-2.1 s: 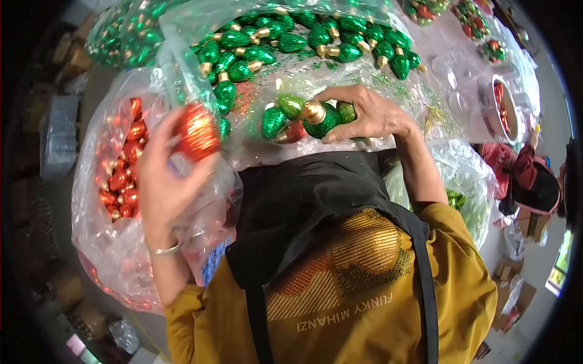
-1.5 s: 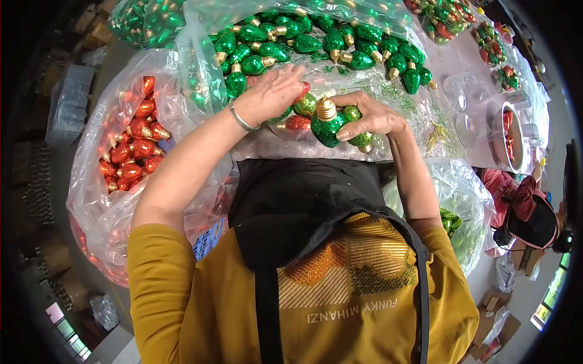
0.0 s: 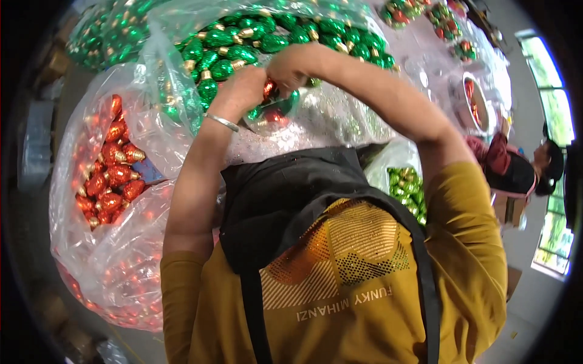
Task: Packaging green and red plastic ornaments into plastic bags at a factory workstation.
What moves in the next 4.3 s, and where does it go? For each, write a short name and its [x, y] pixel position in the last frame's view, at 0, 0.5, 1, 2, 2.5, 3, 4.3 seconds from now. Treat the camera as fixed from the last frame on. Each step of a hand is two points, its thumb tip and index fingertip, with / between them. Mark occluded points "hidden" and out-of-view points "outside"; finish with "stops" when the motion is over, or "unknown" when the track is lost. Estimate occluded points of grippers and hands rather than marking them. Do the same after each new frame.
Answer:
clear plastic ornament tub: [271, 107] [269, 107] [269, 105] [264, 111] [231, 120] [233, 118] [251, 121]
red glitter bulb ornament: [269, 89] [265, 85] hidden hidden hidden hidden [251, 101]
dark green bulb ornament: [286, 96] [278, 102] [283, 101] [291, 98] [266, 109] [257, 114] [274, 116]
lime green bulb ornament: [311, 80] [291, 74] [265, 104] [258, 119] [230, 123] hidden [232, 125]
left hand: [258, 85]/[258, 86] [255, 90]/[260, 67] [246, 98]/[247, 82] [277, 104]/[286, 84] [253, 97]/[258, 78] [253, 120]/[265, 89] [122, 138]/[106, 133]
right hand: [286, 100]/[290, 89] [289, 29]/[287, 49] [246, 83]/[255, 81] [392, 104]/[386, 111] [384, 206]/[384, 200] [380, 200]/[383, 196] [328, 103]/[346, 94]

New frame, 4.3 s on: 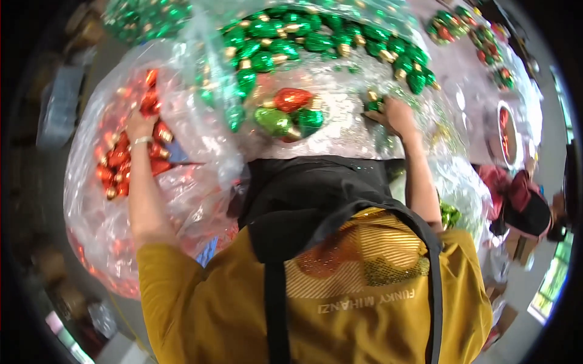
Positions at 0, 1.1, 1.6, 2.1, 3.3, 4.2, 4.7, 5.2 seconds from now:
red glitter bulb ornament: [148, 106] [306, 117] [306, 124] [303, 125] [313, 129] [309, 117] [305, 116] [303, 106]
dark green bulb ornament: [373, 106] [376, 108] [373, 156] [380, 128] [275, 112] [268, 103] [268, 101] [278, 112]
lime green bulb ornament: hidden [396, 126] [396, 138] [395, 155] hidden [298, 76] [294, 86] [290, 80]
left hand: [157, 112]/[140, 104] [287, 139]/[304, 113] [290, 142]/[300, 122] [287, 145]/[297, 127] [298, 151]/[304, 131] [299, 139]/[297, 110] [297, 139]/[289, 107] [298, 121]/[290, 81]
right hand: [368, 112]/[387, 107] [380, 101]/[389, 98] [366, 136]/[381, 129] [382, 129]/[389, 98] [272, 93]/[281, 85] [298, 81]/[303, 62] [320, 103]/[318, 83] [311, 82]/[314, 82]

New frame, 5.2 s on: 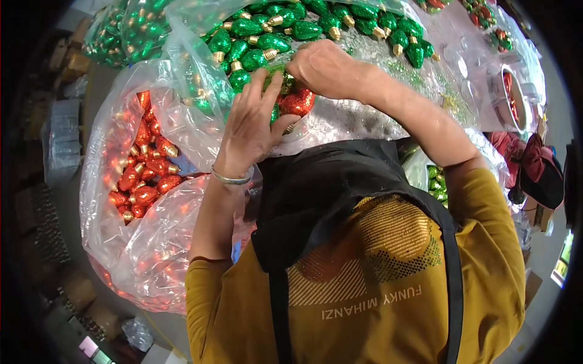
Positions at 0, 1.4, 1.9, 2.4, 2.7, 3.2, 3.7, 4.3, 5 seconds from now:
clear plastic ornament tub: [284, 107] [477, 51] [457, 14] [431, 1] stops
dark green bulb ornament: [272, 113] [416, 25] hidden hidden hidden hidden hidden hidden hidden
lime green bulb ornament: [278, 76] [441, 21] [452, 1] hidden hidden hidden hidden hidden hidden
clear plastic ornament tub: hidden [478, 98] [478, 98] [475, 75] [361, 120] [321, 104] stops
left hand: [295, 117]/[279, 78] [229, 123]/[218, 100] [167, 128]/[158, 122] [182, 162]/[175, 161] [175, 175]/[162, 173] [176, 136]/[162, 136] [170, 139]/[163, 138] [146, 191]/[148, 194] [175, 159]/[164, 152]
right hand: [300, 74]/[304, 74] [440, 63]/[441, 55] [431, 5]/[433, 3] [473, 57]/[478, 61] [383, 130]/[387, 126] [469, 125]/[469, 116] [430, 110]/[427, 104] [459, 149]/[455, 144] [441, 170]/[444, 165]

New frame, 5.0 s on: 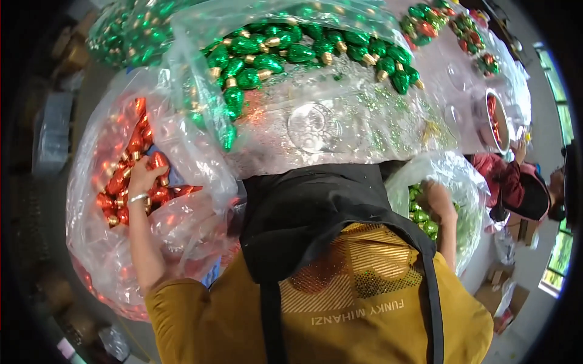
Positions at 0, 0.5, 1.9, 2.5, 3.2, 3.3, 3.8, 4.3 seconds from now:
clear plastic ornament tub: [312, 126] [312, 126] [302, 126] [300, 132] [309, 134] stops
red glitter bulb ornament: hidden [294, 86] [290, 125] [292, 124] [302, 116] [300, 114] [300, 123] [293, 123]
red glitter bulb ornament: [159, 165] [292, 41] [392, 110] hidden hidden hidden [339, 64] [339, 64]
left hand: [165, 169]/[154, 161] [311, 50]/[289, 32] [287, 148]/[285, 133] [287, 139]/[286, 122] [293, 139]/[296, 125] [291, 138]/[292, 124] [288, 142]/[293, 125] [283, 144]/[287, 125]
right hand: [422, 191]/[425, 187] [329, 105]/[330, 93] [386, 115]/[401, 102] [309, 137]/[302, 121] [311, 142]/[306, 137] [309, 138]/[306, 132] [353, 67]/[359, 53] [371, 69]/[367, 51]

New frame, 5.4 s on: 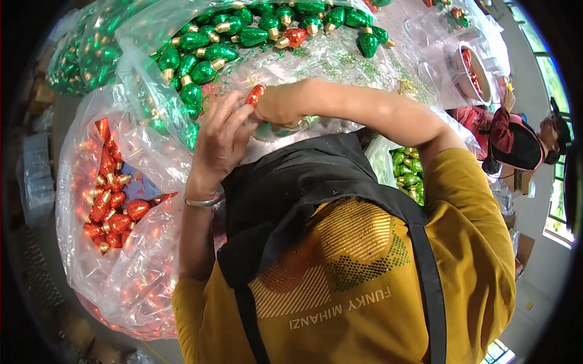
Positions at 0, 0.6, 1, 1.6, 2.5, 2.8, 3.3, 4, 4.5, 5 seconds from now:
clear plastic ornament tub: [276, 116] [274, 111] [274, 111] [274, 111] [274, 111] [274, 111] [274, 111] [269, 105] [265, 105] [268, 100]
red glitter bulb ornament: hidden hidden [114, 213] [100, 191] [259, 104] [275, 98] [290, 115] [279, 116] [274, 114] [277, 112]
lime green bulb ornament: hidden hidden hidden [415, 141] [321, 62] [331, 63] [321, 102] [335, 67] [250, 72] [274, 90]
left hand: [250, 125]/[249, 104] [127, 219]/[107, 216] [124, 211]/[108, 220] [98, 193]/[84, 193] [254, 117]/[263, 79] [267, 107]/[271, 91] [284, 118]/[284, 94] [269, 128]/[273, 118] [258, 128]/[273, 116] [257, 126]/[272, 112]
right hand: [274, 127]/[270, 120] [383, 159]/[385, 156] [371, 166]/[366, 164] [409, 130]/[404, 130] [312, 66]/[324, 61] [316, 69]/[324, 65] [302, 105]/[307, 92] [334, 35]/[323, 47] [230, 51]/[235, 42] [285, 96]/[278, 80]

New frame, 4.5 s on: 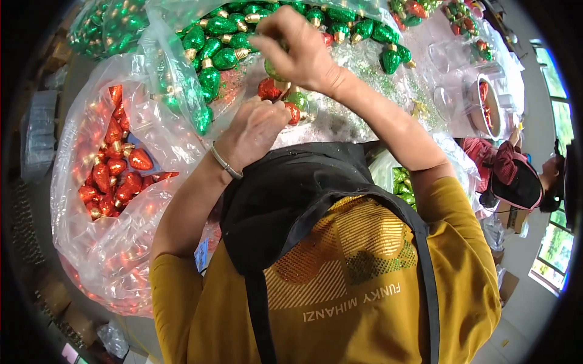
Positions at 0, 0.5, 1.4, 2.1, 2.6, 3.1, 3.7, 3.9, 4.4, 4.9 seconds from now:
clear plastic ornament tub: [282, 102] [286, 98] [276, 111] [282, 110] [276, 99] [281, 96] [280, 95] [276, 95] [277, 92] [280, 89]
lime green bulb ornament: [276, 67] [294, 89] hidden [265, 98] [260, 84] [266, 80] [266, 83] [263, 83] [262, 77] [265, 74]
dark green bulb ornament: hidden hidden hidden hidden [365, 23] [348, 27] [270, 58] [264, 64] [280, 75] [294, 85]
left hand: [272, 123]/[289, 115] [271, 121]/[288, 110] [265, 135]/[279, 118] [267, 125]/[284, 110] [263, 118]/[276, 108] [268, 117]/[281, 103] [275, 111]/[280, 109] [276, 112]/[281, 106] [276, 109]/[283, 101] [272, 108]/[279, 104]
right hand: [260, 43]/[267, 36] [303, 97]/[299, 80] [285, 97]/[286, 93] [279, 89]/[276, 91] [302, 55]/[295, 49] [349, 31]/[347, 17] [280, 63]/[284, 52] [284, 71]/[283, 59] stops

